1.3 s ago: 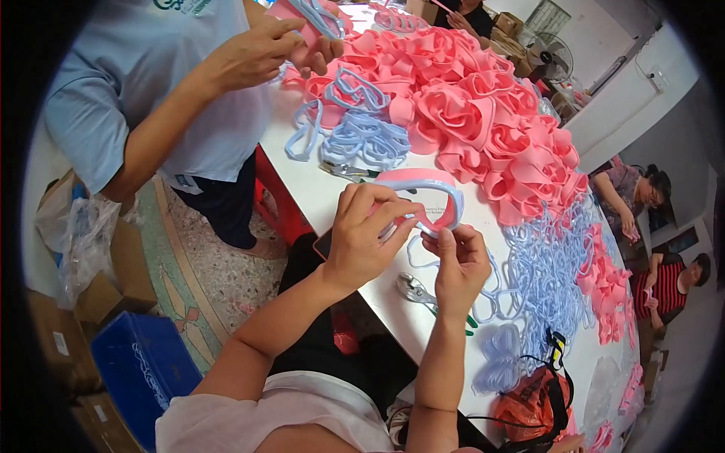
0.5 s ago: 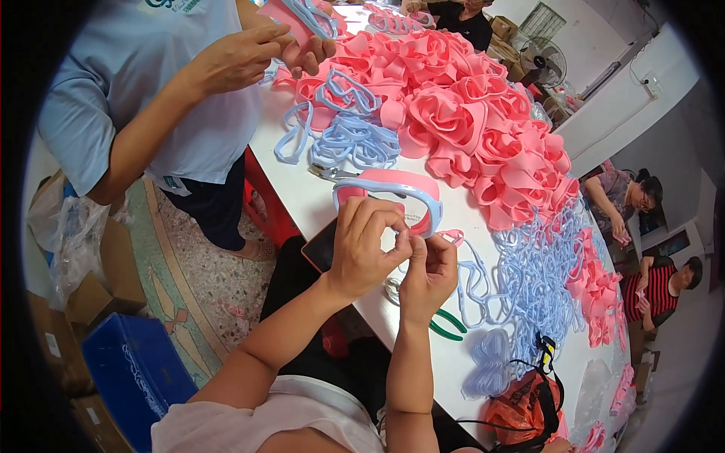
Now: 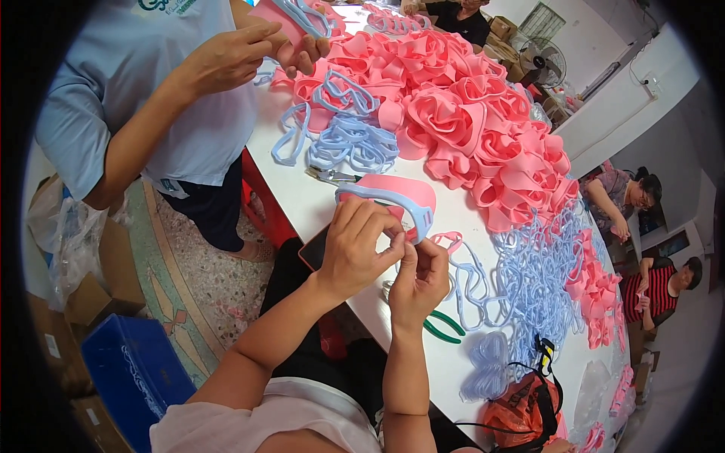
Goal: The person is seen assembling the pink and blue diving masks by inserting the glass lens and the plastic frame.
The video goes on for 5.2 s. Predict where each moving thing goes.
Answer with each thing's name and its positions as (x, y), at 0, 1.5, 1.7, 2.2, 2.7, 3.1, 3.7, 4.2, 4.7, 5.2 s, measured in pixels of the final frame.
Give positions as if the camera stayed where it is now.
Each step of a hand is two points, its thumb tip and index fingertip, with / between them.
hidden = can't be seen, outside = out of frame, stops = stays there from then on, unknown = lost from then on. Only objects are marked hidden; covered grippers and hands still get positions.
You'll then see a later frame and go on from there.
pink and blue diving mask: (387, 205) (367, 208) (366, 205) (373, 216) (355, 261) (366, 284) (352, 239) (366, 219) stops
green-handled pliers: (428, 316) (428, 316) (428, 316) (428, 316) (428, 316) (428, 316) (416, 308) (413, 308) (425, 285) (423, 276)
left hand: (399, 235)/(395, 228) (386, 240)/(379, 234) (386, 237)/(380, 231) (374, 256)/(382, 231) (346, 268)/(365, 244) (362, 263)/(367, 236) (311, 195)/(316, 199) (313, 194)/(319, 201) (321, 215)/(314, 215) (322, 212)/(316, 214)
right hand: (409, 244)/(415, 242) (398, 247)/(406, 241) (397, 240)/(407, 236) (408, 244)/(412, 239) (371, 279)/(389, 258) (392, 260)/(386, 243) (439, 337)/(445, 314) (435, 331)/(437, 323) (419, 331)/(415, 300) (427, 315)/(424, 300)

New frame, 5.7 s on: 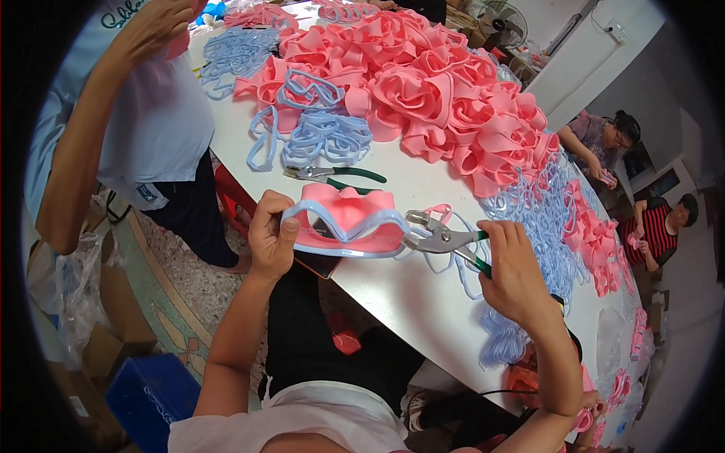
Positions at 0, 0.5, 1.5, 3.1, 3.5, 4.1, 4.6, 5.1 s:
pink and blue diving mask: (346, 223) (349, 238) (370, 237) (379, 237) (375, 244) (370, 230) (362, 229) (376, 263)
green-handled pliers: (458, 240) (456, 254) (460, 242) (437, 245) (455, 246) (486, 232) (464, 253) (438, 313)
left hand: (296, 219)/(290, 211) (309, 240)/(298, 222) (359, 255)/(348, 234) (352, 240)/(338, 224) (364, 255)/(352, 238) (328, 221)/(320, 212) (321, 219)/(314, 209) (340, 227)/(342, 216)
right hand: (486, 267)/(485, 225) (502, 254)/(499, 241) (488, 225)/(497, 224) (480, 245)/(481, 231) (485, 227)/(492, 223) (529, 244)/(521, 224) (497, 275)/(498, 256) (436, 295)/(451, 280)

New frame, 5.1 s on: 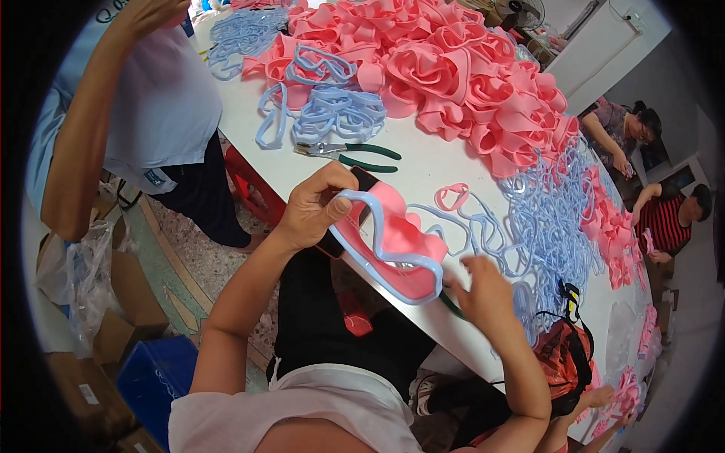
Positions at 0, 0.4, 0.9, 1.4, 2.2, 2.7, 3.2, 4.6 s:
pink and blue diving mask: (386, 243) (416, 260) (474, 240) (447, 178) (445, 198) hidden hidden hidden
green-handled pliers: (451, 297) (436, 285) stops
left hand: (348, 204)/(351, 193) (396, 225)/(398, 213) (451, 265)/(443, 233) (418, 200)/(424, 184) (404, 172)/(405, 168) (378, 206)/(378, 186) (356, 216)/(359, 201) (282, 172)/(304, 170)
right hand: (449, 278)/(465, 263) (446, 254)/(434, 254) (505, 257)/(489, 230) (500, 178)/(493, 155) (487, 188)/(502, 191) (611, 280)/(619, 276) (504, 182)/(508, 170) (453, 90)/(472, 83)

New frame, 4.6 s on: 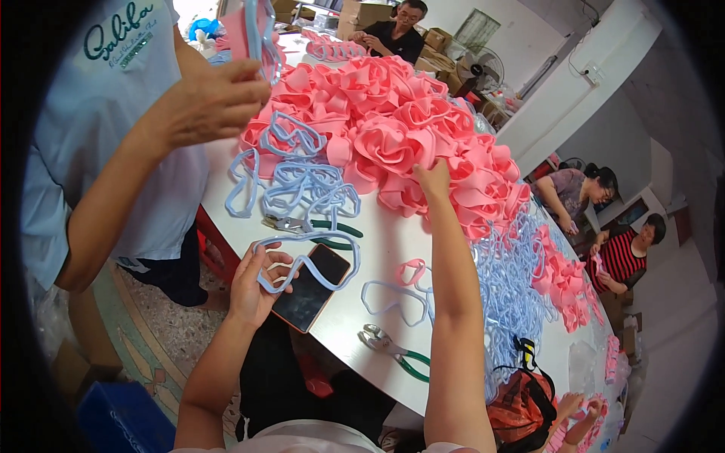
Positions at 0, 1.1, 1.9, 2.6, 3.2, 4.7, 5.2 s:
dark green pliers with taped jaws: (309, 230) (309, 230) (309, 230) (309, 230) (309, 230) (316, 228) (346, 201)
pink and blue diving mask: (254, 40) (254, 40) (271, 67) (276, 224) (249, 252) (218, 289) (214, 263)
light blue plastic mask frame: (307, 262) (363, 274) (340, 312) stops
left hand: (256, 243)/(277, 243) (352, 254)/(351, 253) (223, 207)/(233, 174) (250, 233)/(229, 211) (228, 287)/(227, 290) (197, 300)/(195, 251) (199, 275)/(187, 224)
right hand: (420, 165)/(437, 158) (372, 160)/(367, 142) (279, 59)/(302, 52) (322, 268)/(308, 256) (286, 304)/(275, 291) (344, 237)/(342, 216) (387, 226)/(360, 222)

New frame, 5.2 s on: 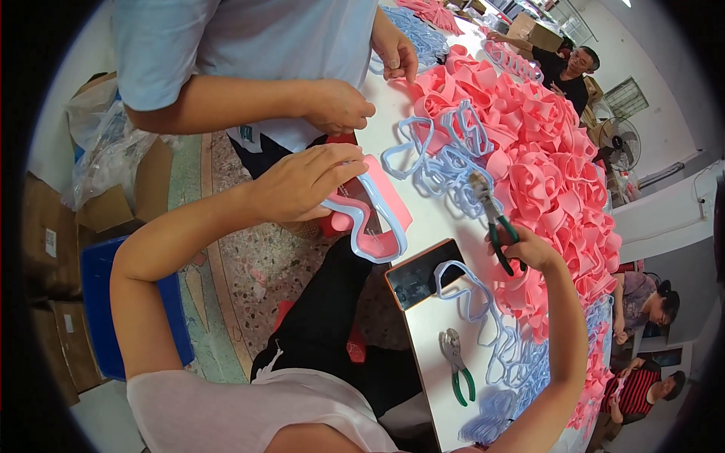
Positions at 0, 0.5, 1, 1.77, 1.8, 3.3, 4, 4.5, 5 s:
dark green pliers with taped jaws: (494, 217) (496, 203) (500, 211) (493, 232) (493, 232) (509, 232) (512, 230) (510, 219) (504, 218)
pink and blue diving mask: (365, 212) (421, 196) (440, 211) (433, 214) (433, 214) (441, 190) stops
left hand: (340, 213)/(367, 165) (384, 190)/(428, 155) (417, 186)/(450, 169) (419, 199)/(452, 188) (420, 199)/(452, 187) (408, 186)/(439, 176) (407, 185)/(438, 176) (400, 179)/(434, 168) (405, 181)/(439, 172)
right hand: (511, 256)/(491, 240) (516, 245)/(508, 199) (534, 250)/(521, 199) (522, 266)/(521, 220) (522, 267)/(521, 222) (534, 254)/(548, 213) (536, 245)/(547, 209) (534, 238)/(544, 198) (536, 246)/(543, 201)

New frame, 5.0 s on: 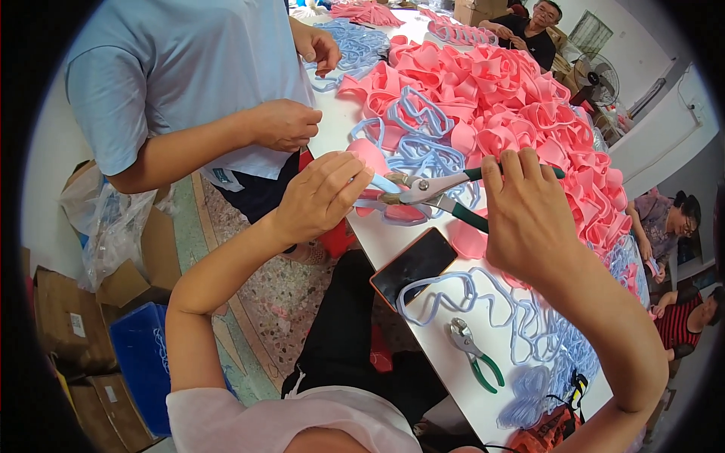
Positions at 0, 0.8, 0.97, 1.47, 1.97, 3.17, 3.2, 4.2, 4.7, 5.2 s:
dark green pliers with taped jaws: (446, 193) (416, 217) (379, 211) (369, 198) (382, 203) stops
pink and blue diving mask: (381, 183) (361, 132) (370, 122) (376, 120) (364, 122) (354, 48) stops
light blue plastic mask frame: (436, 297) (436, 297) (436, 297) (436, 297) (436, 297) (506, 311) (513, 311) (480, 305) (489, 322) (505, 321)
pink silicone mask skirt: (469, 236) (469, 236) (469, 236) (469, 236) (469, 236) (490, 237) (491, 235) (461, 305) (459, 317) (466, 325)
left hand: (352, 188)/(372, 168) (341, 150)/(321, 104) (349, 141)/(333, 98) (349, 131)/(345, 85) (338, 120)/(340, 86) (471, 233)/(475, 221) (474, 227)/(476, 217) (457, 336)/(466, 319) (452, 356)/(468, 333) (437, 305)/(452, 281)
right hand: (507, 210)/(498, 159) (445, 234)/(455, 216) (393, 233)/(416, 213) (383, 219)/(401, 195) (503, 246)/(510, 228) (527, 317)/(528, 314) (531, 321)/(531, 318) (489, 332)/(483, 321) (486, 335)/(482, 332) (520, 333)/(516, 325)

